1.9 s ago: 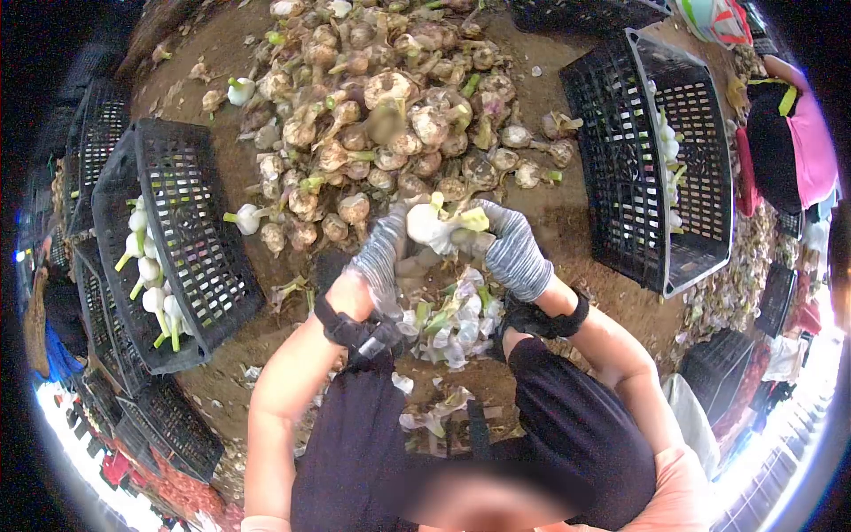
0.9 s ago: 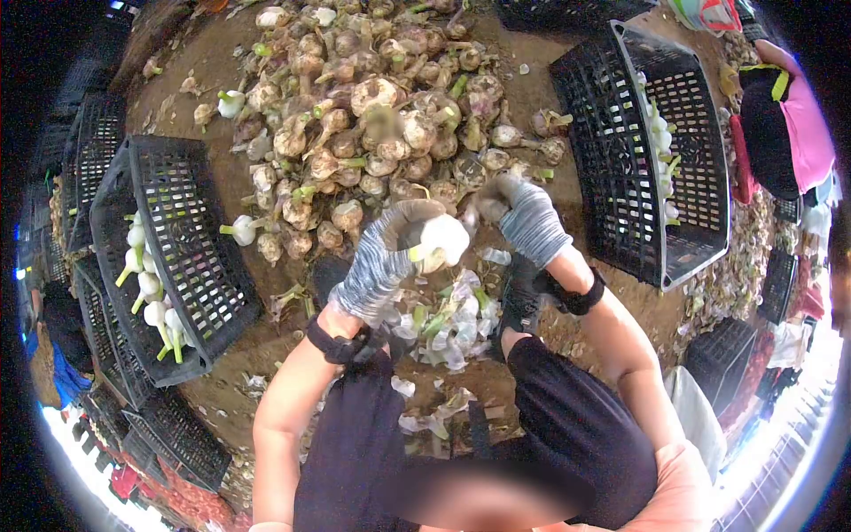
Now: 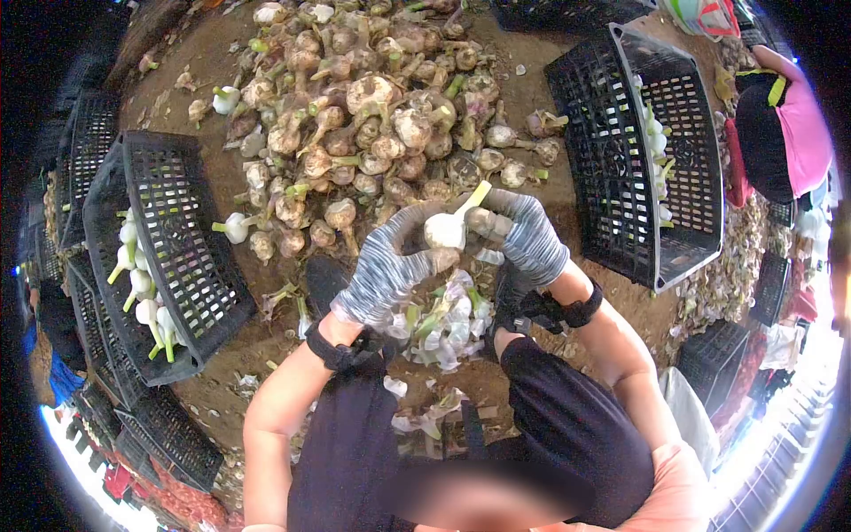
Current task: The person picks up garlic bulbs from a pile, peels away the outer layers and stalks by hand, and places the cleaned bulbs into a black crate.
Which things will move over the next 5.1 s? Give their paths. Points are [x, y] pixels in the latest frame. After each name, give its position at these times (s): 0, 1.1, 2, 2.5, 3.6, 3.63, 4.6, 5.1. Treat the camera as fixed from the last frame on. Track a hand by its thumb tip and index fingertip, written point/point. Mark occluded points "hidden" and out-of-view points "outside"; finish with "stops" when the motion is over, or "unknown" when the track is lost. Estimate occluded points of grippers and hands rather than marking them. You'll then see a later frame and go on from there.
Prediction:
white garlic bulb with green stalk: [445, 231] [429, 227] [437, 222] [438, 219] [441, 241] [441, 241] [493, 230] [550, 235]
left hand: [458, 258]/[446, 210] [414, 206]/[437, 212] [407, 203]/[439, 207] [423, 221]/[418, 204] [432, 233]/[436, 214] [429, 231]/[433, 212] [455, 245]/[456, 227] [402, 208]/[391, 180]
right hand: [470, 215]/[462, 211] [457, 241]/[454, 219] [480, 220]/[458, 209] [469, 233]/[460, 212] [466, 224]/[462, 225] [468, 224]/[463, 225] [503, 222]/[488, 216] [567, 249]/[533, 222]

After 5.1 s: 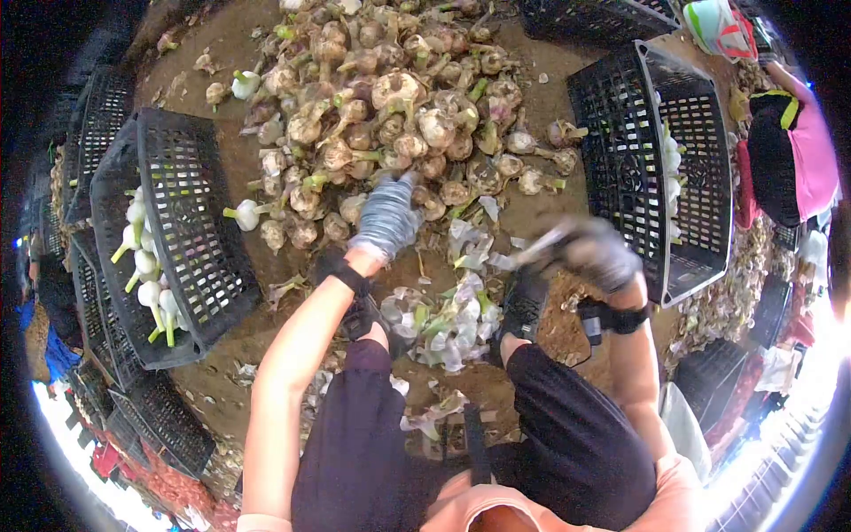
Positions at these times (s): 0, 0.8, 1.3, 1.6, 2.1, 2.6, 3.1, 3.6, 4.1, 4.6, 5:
garlic bulb with long stalk: [411, 186] [469, 228] [469, 234] [469, 234] [467, 230] [440, 230] [463, 234] [445, 240] [463, 232] [465, 212] [467, 235]
left hand: [420, 207]/[411, 178] [486, 261]/[469, 203] [483, 263]/[474, 216] [475, 260]/[480, 221] [474, 256]/[472, 212] [430, 205]/[448, 223] [476, 256]/[440, 194] [429, 205]/[455, 234] [462, 227]/[465, 211] [446, 211]/[449, 193] [451, 212]/[471, 207]
right hand: [585, 260]/[552, 231] [489, 223]/[483, 217] [489, 225]/[482, 222] [490, 223]/[484, 222] [487, 225]/[479, 216] [470, 244]/[475, 226] [481, 231]/[471, 230] [470, 253]/[466, 237] [495, 244]/[485, 223] [508, 233]/[485, 221] [538, 231]/[495, 239]

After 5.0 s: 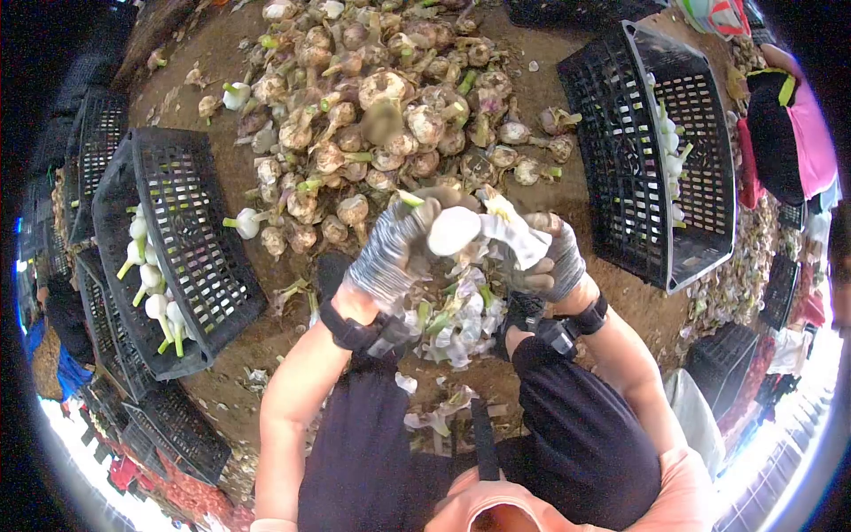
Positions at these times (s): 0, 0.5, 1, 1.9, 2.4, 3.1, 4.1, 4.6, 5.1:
garlic bulb with long stalk: [453, 230] [442, 211] [555, 217] hidden hidden hidden hidden hidden hidden
small purple-tinged garlic bulb: [400, 202] [400, 202] [400, 202] [443, 236] [455, 232] [462, 241] [435, 223] [445, 224] [455, 234]
left hand: [437, 208]/[459, 202] [415, 200]/[435, 196] [481, 250]/[471, 217] [428, 242]/[439, 222] [475, 263]/[458, 213] [471, 259]/[471, 236] [422, 209]/[443, 208] [459, 230]/[439, 202] [435, 231]/[455, 210]
right hand: [530, 222]/[487, 232] [471, 232]/[483, 214] [567, 213]/[544, 200] [461, 239]/[458, 212] [473, 225]/[467, 201] [479, 231]/[473, 214] [463, 235]/[464, 224] [467, 221]/[465, 213] [493, 223]/[488, 205]

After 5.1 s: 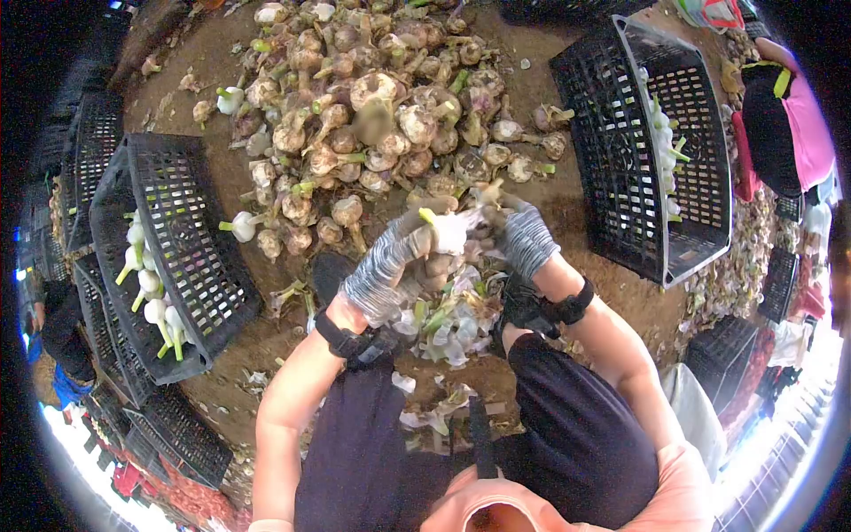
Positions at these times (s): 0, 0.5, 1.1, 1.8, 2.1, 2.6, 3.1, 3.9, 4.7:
small purple-tinged garlic bulb: [448, 233] [442, 236] [451, 239] [448, 231] [451, 237] [452, 230] [430, 228] [440, 232] [552, 206]
left hand: [426, 230]/[447, 208] [450, 245]/[443, 206] [444, 237]/[452, 214] [454, 250]/[446, 212] [446, 251]/[446, 217] [449, 243]/[448, 217] [403, 218]/[419, 200] [423, 227]/[432, 214] [468, 256]/[461, 223]
right hand: [486, 221]/[482, 203] [463, 231]/[459, 211] [462, 231]/[464, 218] [474, 228]/[476, 212] [481, 215]/[478, 216] [469, 224]/[468, 221] [477, 243]/[479, 230] [463, 236]/[461, 211] [583, 218]/[551, 197]

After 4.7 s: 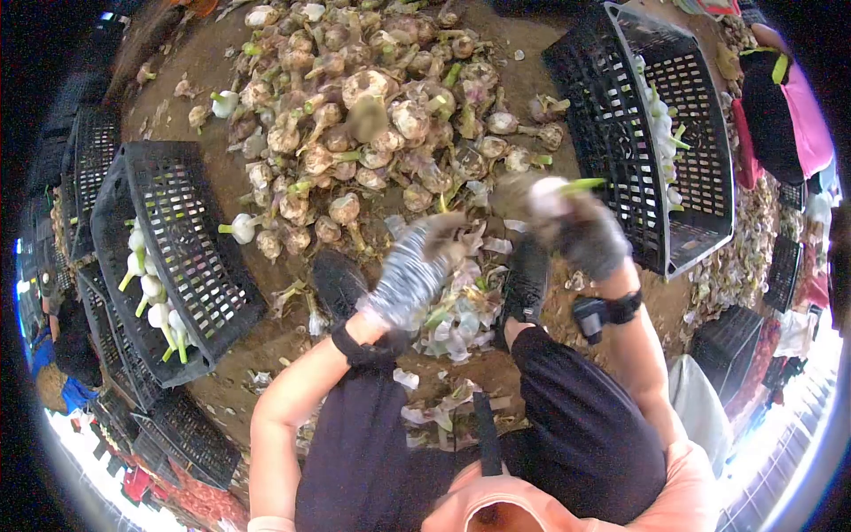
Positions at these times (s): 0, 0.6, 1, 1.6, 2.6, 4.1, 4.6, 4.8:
small round garlic bulb: [418, 198] [429, 200] [448, 215] [430, 224] [428, 218] hidden hidden hidden
garlic bulb with thin pointed stalk: [437, 181] [437, 181] [437, 181] [437, 181] hidden [447, 221] stops
left hand: [463, 251]/[456, 217] [445, 205]/[435, 199] [466, 243]/[440, 192] [414, 192]/[441, 219] [412, 208]/[427, 195] [466, 244]/[440, 200] [469, 257]/[441, 202] [466, 256]/[440, 202]
right hand: [580, 208]/[547, 188] [450, 224]/[461, 194] [467, 200]/[465, 197] [460, 237]/[460, 219] [467, 274]/[459, 262] [460, 214]/[461, 195] [471, 216]/[464, 212] [470, 220]/[463, 216]

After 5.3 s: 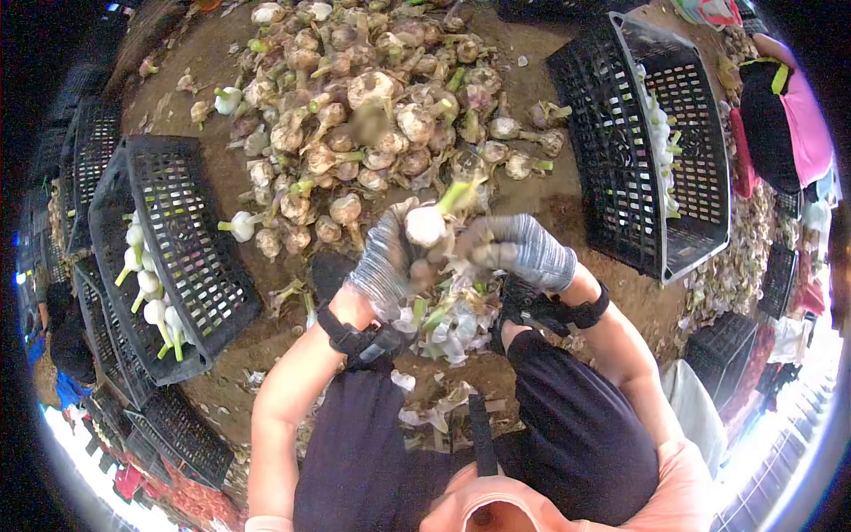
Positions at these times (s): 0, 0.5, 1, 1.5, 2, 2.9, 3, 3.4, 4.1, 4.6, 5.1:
garlic bulb with thin pointed stalk: [425, 225] [433, 222] [444, 221] [445, 225] [453, 234] [451, 231] [448, 228] [433, 232] [450, 218] hidden hidden
left hand: [402, 198]/[433, 210] [420, 196]/[445, 213] [432, 232]/[438, 191] [437, 232]/[439, 193] [440, 230]/[452, 208] [450, 251]/[453, 209] [459, 251]/[452, 210] [421, 207]/[448, 233] [456, 244]/[445, 198] [423, 255]/[410, 229] [408, 157]/[381, 128]
right hand: [476, 261]/[462, 253] [455, 220]/[455, 206] [504, 226]/[499, 207] [501, 199]/[502, 188] [478, 220]/[476, 216] [477, 220]/[471, 212] [473, 224]/[470, 209] [469, 238]/[463, 224] [484, 217]/[474, 207] [618, 26]/[589, 18] [441, 182]/[442, 180]

